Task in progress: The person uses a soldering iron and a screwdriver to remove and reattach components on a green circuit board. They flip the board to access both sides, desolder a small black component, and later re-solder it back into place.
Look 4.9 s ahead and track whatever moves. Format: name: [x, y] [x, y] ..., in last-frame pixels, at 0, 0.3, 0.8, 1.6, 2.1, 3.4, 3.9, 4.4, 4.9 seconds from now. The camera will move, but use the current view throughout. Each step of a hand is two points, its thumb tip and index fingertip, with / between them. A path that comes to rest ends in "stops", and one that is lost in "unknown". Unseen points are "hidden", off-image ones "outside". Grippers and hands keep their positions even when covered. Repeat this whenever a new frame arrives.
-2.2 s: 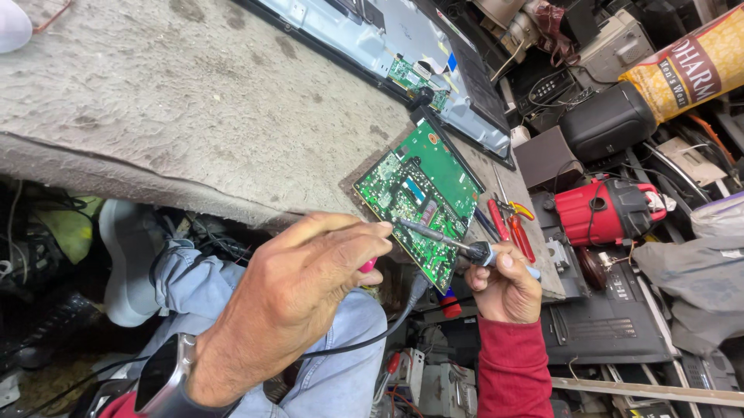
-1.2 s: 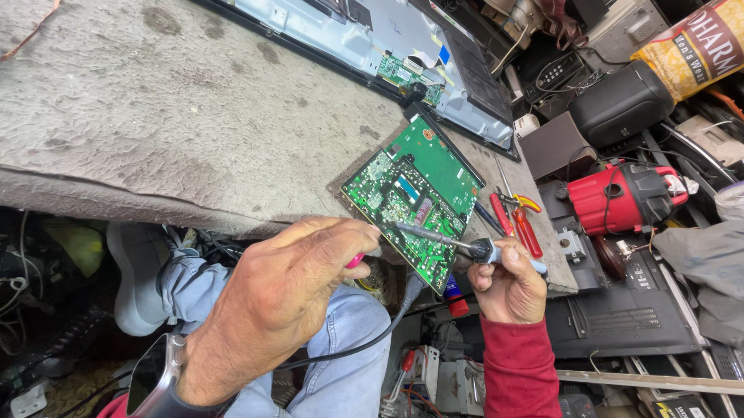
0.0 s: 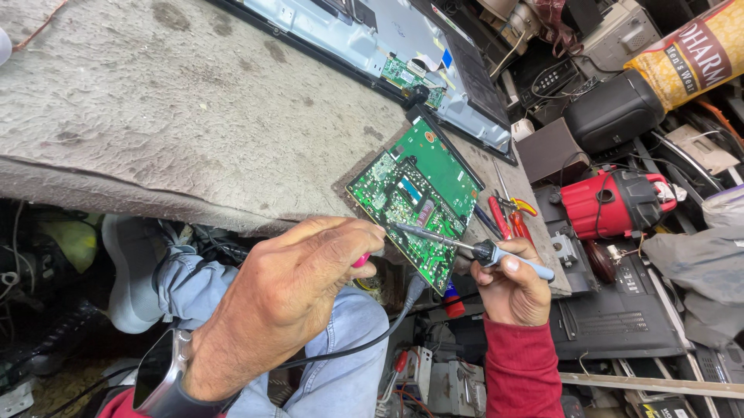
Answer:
soldering iron with pale blue handle: [482, 252] [484, 252] [523, 246] [521, 241] [518, 245] [522, 245] [519, 249] [554, 261] [482, 283]
small pink screwdriver: [362, 260] [361, 260] [368, 260] [372, 262] [377, 254] [347, 274] [385, 257] [397, 253] [404, 269]
left hand: [341, 264]/[372, 234] [340, 264]/[371, 234] [343, 261]/[379, 234] [361, 263]/[383, 236] [355, 259]/[389, 232] [344, 269]/[358, 246] [379, 265]/[395, 237] [384, 264]/[406, 239] [370, 281]/[416, 254]
right hand: [511, 262]/[508, 249] [512, 261]/[510, 247] [546, 263]/[544, 239] [544, 263]/[542, 230] [540, 271]/[541, 239] [554, 267]/[546, 234] [547, 269]/[538, 238] [584, 277]/[578, 241] [428, 297]/[467, 309]

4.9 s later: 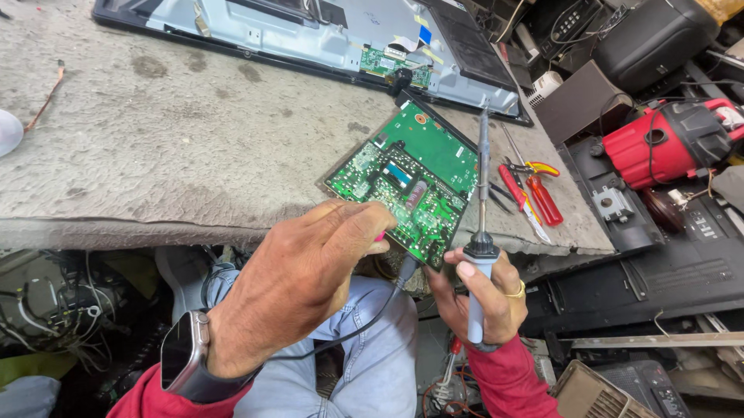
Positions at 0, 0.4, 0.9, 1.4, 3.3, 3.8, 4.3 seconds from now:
green and yellow circuit board: [405, 180] [427, 169] [442, 166] [438, 168] [426, 148] stops
soldering iron with pale blue handle: [481, 242] [564, 221] [597, 220] [582, 224] hidden [670, 354] [579, 280]
small pink screwdriver: [379, 237] [330, 215] [373, 234] [364, 225] [155, 90] [191, 134] [232, 184]
small black component with pins: hidden [390, 218] [393, 219] [382, 217] [207, 92] [201, 91] [195, 89]
left hand: [352, 254]/[384, 220] [335, 220]/[336, 195] [402, 241]/[371, 209] [381, 240]/[367, 217] [179, 117]/[139, 68] unknown
right hand: [432, 265]/[465, 270] [465, 246]/[538, 255] [485, 236]/[574, 252] [478, 245]/[559, 259] unknown

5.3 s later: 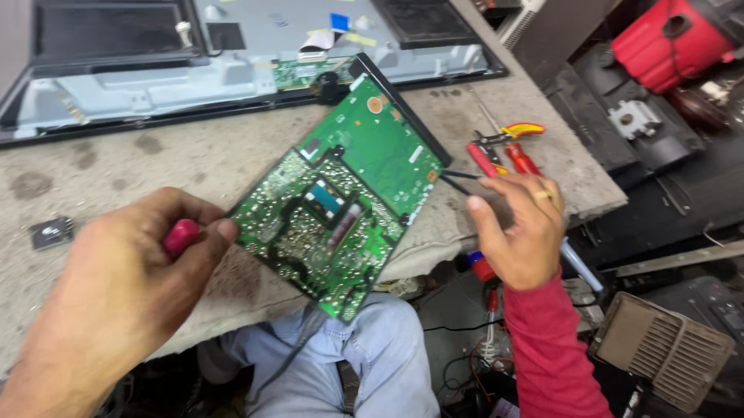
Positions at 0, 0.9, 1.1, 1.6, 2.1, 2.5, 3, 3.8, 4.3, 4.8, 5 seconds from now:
green and yellow circuit board: [343, 192] [410, 182] [366, 196] [332, 203] [328, 204] [328, 204] [328, 204] [327, 203] [337, 205] stops
small pink screwdriver: [180, 237] [46, 321] [273, 370] [191, 366] [215, 386] [353, 352] [494, 317] [462, 245] [400, 280] [370, 277] [366, 280]
left hand: [224, 234]/[216, 238] [324, 268]/[310, 255] [256, 294]/[256, 271] [309, 340]/[307, 316] [350, 369]/[338, 348] [426, 378]/[426, 372] [304, 366]/[283, 351] [283, 302]/[181, 209] [310, 304]/[210, 235] [305, 298]/[210, 241] [304, 297]/[209, 239]
right hand: [475, 204]/[488, 185] [500, 151]/[503, 110] [477, 154]/[478, 146] [435, 179]/[427, 162] [456, 182]/[462, 158] [363, 369]/[373, 344] [429, 312]/[442, 301] [426, 242]/[443, 226] [364, 270]/[387, 261] [334, 266]/[346, 260] [331, 265]/[343, 261]

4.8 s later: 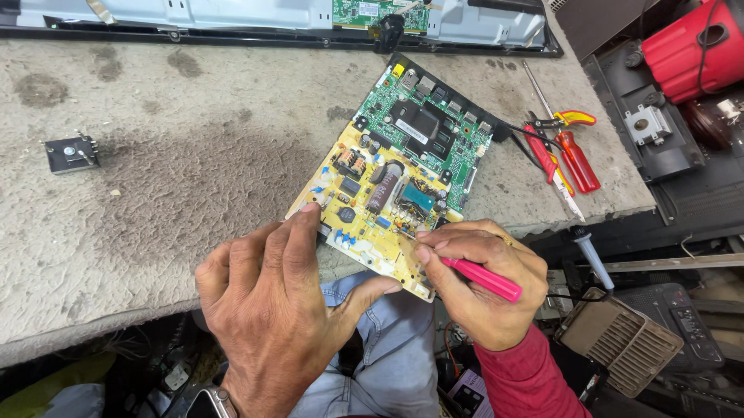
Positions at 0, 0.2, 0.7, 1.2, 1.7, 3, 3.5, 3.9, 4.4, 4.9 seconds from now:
green and yellow circuit board: [398, 178] [397, 176] [394, 176] [392, 178] [381, 179] [380, 182] [375, 183] [373, 183] [379, 184] [382, 188]
small pink screwdriver: [465, 268] [462, 271] [456, 275] [464, 302] [448, 297] [424, 313] [413, 300] [404, 304] [402, 307] [456, 330]
left hand: [394, 281]/[306, 209] [392, 279]/[304, 206] [389, 275]/[303, 208] [379, 279]/[294, 213] [343, 290]/[262, 228] [356, 291]/[271, 230] [353, 284]/[271, 227] [351, 278]/[269, 225] [359, 283]/[282, 227] [368, 295]/[286, 238]
right hand: [421, 250]/[443, 247] [417, 249]/[439, 247] [428, 272]/[445, 251] [449, 296]/[459, 280] [409, 293]/[422, 280] [390, 303]/[408, 282] [400, 309]/[405, 277] [397, 308]/[406, 290] [383, 309]/[395, 284] [471, 350]/[478, 327]

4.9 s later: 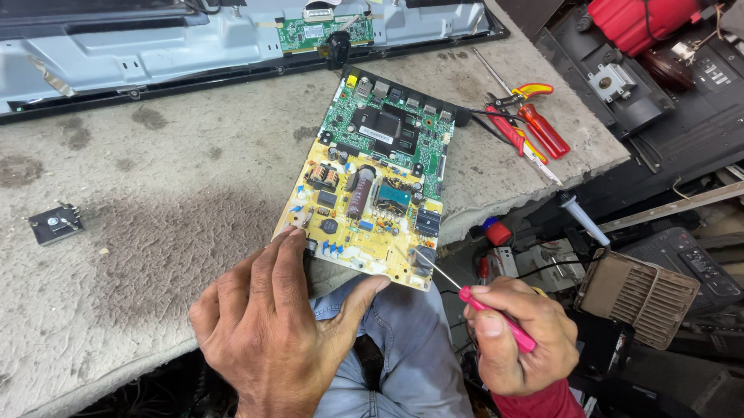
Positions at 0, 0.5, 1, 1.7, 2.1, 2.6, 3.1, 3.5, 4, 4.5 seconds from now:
green and yellow circuit board: [374, 180] [407, 194] [439, 174] [460, 180] [458, 184] [471, 119] [427, 132] [400, 126] [402, 124] [363, 129]
soldering iron with pale blue handle: [573, 208] [573, 208] [573, 208] [573, 208] [573, 208] [573, 208] [573, 208] [573, 208] [577, 200] [708, 238]
small pink screwdriver: [474, 298] [541, 143] [519, 119] [527, 110] stops
left hand: [381, 276]/[292, 236] [368, 283]/[341, 250] [411, 254]/[435, 227] [435, 245]/[441, 231] [445, 243]/[443, 230] [408, 186]/[407, 175] [335, 146]/[351, 117] [330, 148]/[345, 118] [319, 138]/[331, 97] [393, 133]/[395, 101]
right hand: [491, 306]/[493, 284] [537, 172]/[537, 154] [508, 127]/[527, 103] [572, 129]/[609, 105] [475, 257]/[516, 226] [474, 162]/[500, 137] [379, 87]/[396, 63] [583, 190]/[573, 173] [611, 202]/[591, 195] outside

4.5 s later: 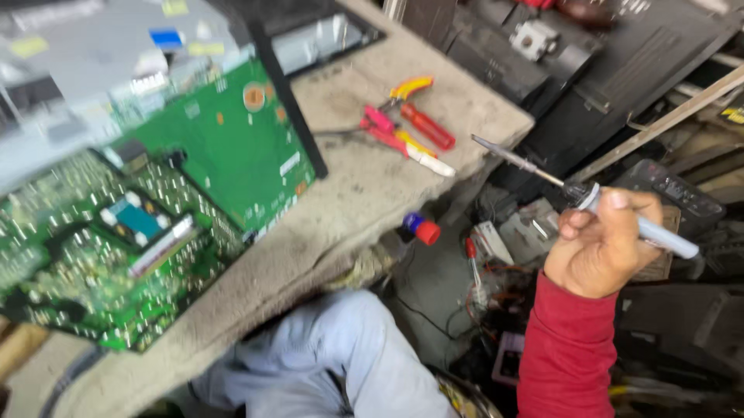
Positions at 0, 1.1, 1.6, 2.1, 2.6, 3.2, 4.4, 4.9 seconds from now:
green and yellow circuit board: [157, 197] [214, 172] [218, 172] [222, 171] [220, 171] [217, 170] [201, 181] [219, 189]
soldering iron with pale blue handle: [584, 196] [436, 232] [328, 198] [322, 203] [308, 200] [311, 200] [314, 248] [331, 271]
left hand: [190, 192]/[200, 154] [118, 208]/[135, 173] [123, 207]/[135, 166] [125, 199]/[133, 161] [126, 201]/[138, 164] [127, 196]/[147, 165] [132, 220]/[153, 174] [156, 228]/[177, 192]
right hand: [618, 203]/[609, 212] [460, 222]/[450, 217] [355, 197]/[349, 185] [346, 203]/[340, 189] [332, 207]/[328, 185] [329, 208]/[328, 186] [330, 257]/[338, 246] [348, 277]/[356, 267]

